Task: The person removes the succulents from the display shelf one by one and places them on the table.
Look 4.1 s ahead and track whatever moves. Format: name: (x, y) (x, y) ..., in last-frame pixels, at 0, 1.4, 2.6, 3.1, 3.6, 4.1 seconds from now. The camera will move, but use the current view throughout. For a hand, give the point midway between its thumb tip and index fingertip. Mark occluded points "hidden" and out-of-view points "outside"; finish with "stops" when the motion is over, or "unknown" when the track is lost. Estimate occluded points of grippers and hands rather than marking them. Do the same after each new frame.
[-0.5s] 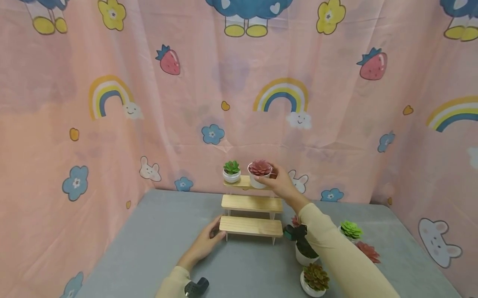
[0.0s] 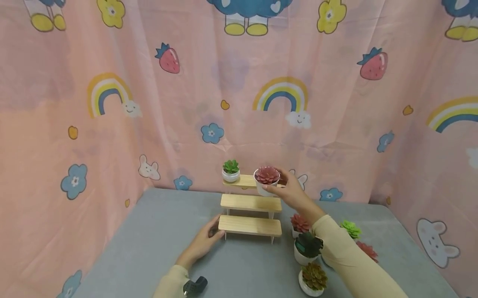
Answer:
red succulent in white pot: (267, 180) (303, 214) (342, 251) (352, 269) (353, 277) (348, 282)
right hand: (273, 175) (309, 208) (348, 244) (358, 260) (358, 269) (357, 272)

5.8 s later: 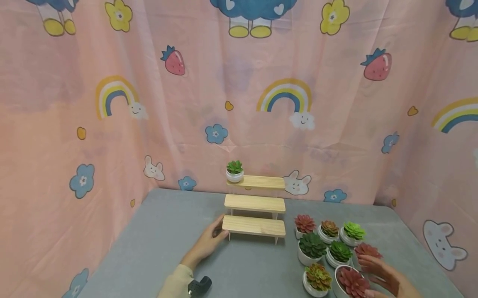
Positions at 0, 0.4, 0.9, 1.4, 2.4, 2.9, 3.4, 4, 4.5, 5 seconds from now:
green succulent in white pot: (235, 171) (235, 171) (235, 171) (235, 171) (235, 171) (234, 171) (235, 171) (235, 172) (237, 172) (248, 170)
right hand: (362, 260) (355, 238) (321, 215) (297, 204) (265, 177) (246, 170) (243, 170) (243, 171) (242, 173) (253, 172)

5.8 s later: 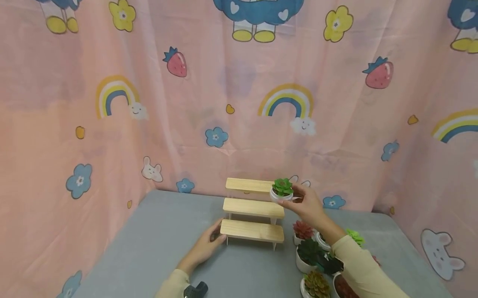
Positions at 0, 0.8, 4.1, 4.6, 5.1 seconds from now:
green succulent in white pot: (282, 190) (324, 215) hidden hidden (388, 296)
right hand: (288, 193) (330, 213) unknown

